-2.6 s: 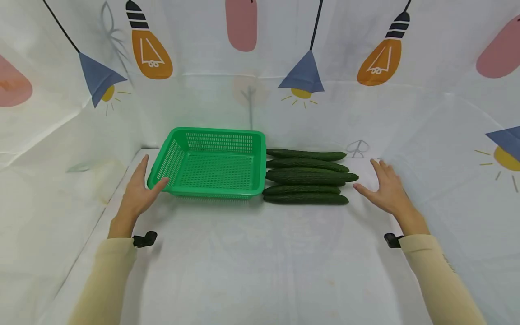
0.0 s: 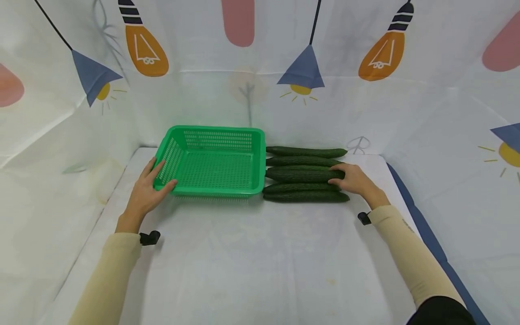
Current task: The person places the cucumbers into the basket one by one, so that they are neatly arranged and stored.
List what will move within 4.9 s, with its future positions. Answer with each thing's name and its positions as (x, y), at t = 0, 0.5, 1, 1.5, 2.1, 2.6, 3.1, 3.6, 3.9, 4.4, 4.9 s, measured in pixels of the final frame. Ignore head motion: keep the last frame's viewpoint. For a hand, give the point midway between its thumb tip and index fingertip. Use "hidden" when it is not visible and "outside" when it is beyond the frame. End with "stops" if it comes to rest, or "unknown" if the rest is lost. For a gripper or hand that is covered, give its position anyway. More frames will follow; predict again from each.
dark green cucumber: (312, 176) (312, 176) (315, 168) (315, 154) (282, 144) (249, 146) (233, 148) (211, 152) (206, 159) (205, 167) (206, 170)
right hand: (332, 176) (332, 176) (341, 170) (345, 160) (311, 147) (279, 146) (260, 145) (239, 150) (231, 155) (230, 164) (231, 169)

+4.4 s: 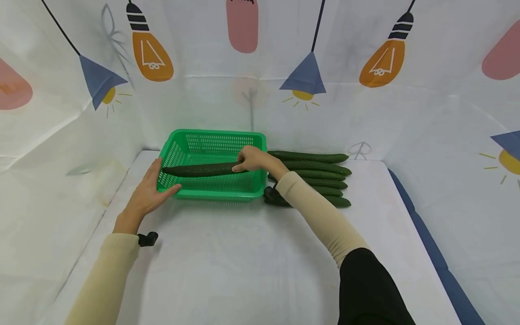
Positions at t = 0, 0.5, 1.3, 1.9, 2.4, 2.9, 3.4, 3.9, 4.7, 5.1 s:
dark green cucumber: (207, 170) (208, 173) (213, 182) (219, 187) (220, 188) (220, 185) stops
dark green cucumber: (287, 202) (287, 202) (287, 202) (287, 202) (287, 202) (287, 202) (287, 202) (287, 202) (287, 202) (307, 201)
right hand: (233, 167) (233, 172) (235, 180) (236, 187) (236, 187) (237, 183) (238, 179) (280, 156) (329, 185) (335, 196)

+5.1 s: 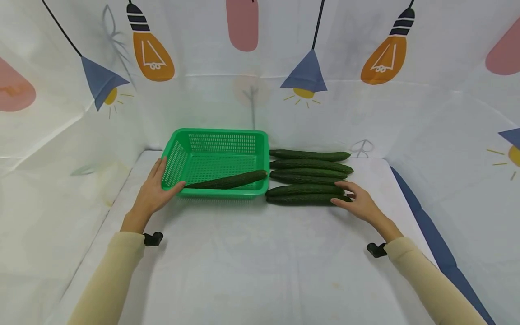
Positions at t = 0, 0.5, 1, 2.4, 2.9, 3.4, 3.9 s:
dark green cucumber: (309, 200) (309, 204) (308, 206) (311, 183) (312, 175) (314, 166) (302, 157)
right hand: (337, 194) (331, 201) (324, 207) (328, 186) (330, 177) (334, 169) (322, 158)

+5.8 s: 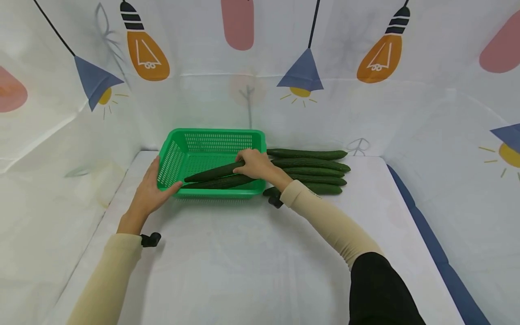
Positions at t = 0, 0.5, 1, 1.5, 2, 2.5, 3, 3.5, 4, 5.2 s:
dark green cucumber: (317, 189) (317, 189) (317, 189) (317, 189) (317, 189) (317, 189) (305, 188) (304, 203) (302, 204) (304, 187)
right hand: (233, 167) (231, 166) (242, 159) (272, 153) (306, 160) (328, 179) (334, 188) (327, 198) (320, 203) (323, 190)

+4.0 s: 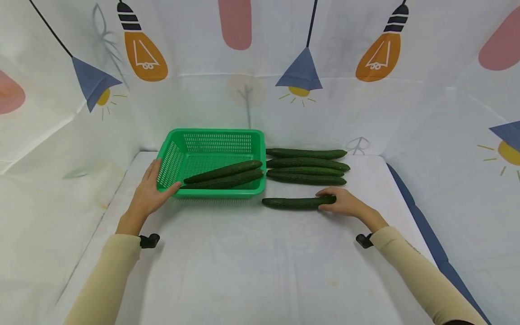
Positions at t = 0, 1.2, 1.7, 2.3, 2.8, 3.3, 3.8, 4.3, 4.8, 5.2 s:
dark green cucumber: (301, 204) (303, 187) (309, 170) (283, 159) (255, 158) (245, 151) (232, 150) (224, 159) (222, 162) (220, 164)
right hand: (320, 203) (323, 190) (332, 176) (304, 162) (276, 157) (264, 150) (246, 146) (234, 153) (233, 155) (233, 158)

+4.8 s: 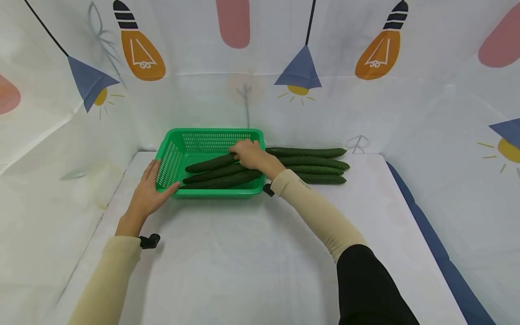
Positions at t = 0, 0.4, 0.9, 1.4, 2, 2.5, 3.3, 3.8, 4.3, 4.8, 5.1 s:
dark green cucumber: (221, 162) (219, 164) (216, 169) stops
dark green cucumber: (310, 179) (310, 179) (310, 179) (310, 179) (310, 179) (303, 180) (304, 182) (301, 181) (300, 168) (296, 150) (285, 143)
right hand: (232, 155) (232, 158) (233, 157) (264, 150) (313, 165) (320, 176) (323, 183) (321, 183) (326, 172) (323, 153) (312, 145)

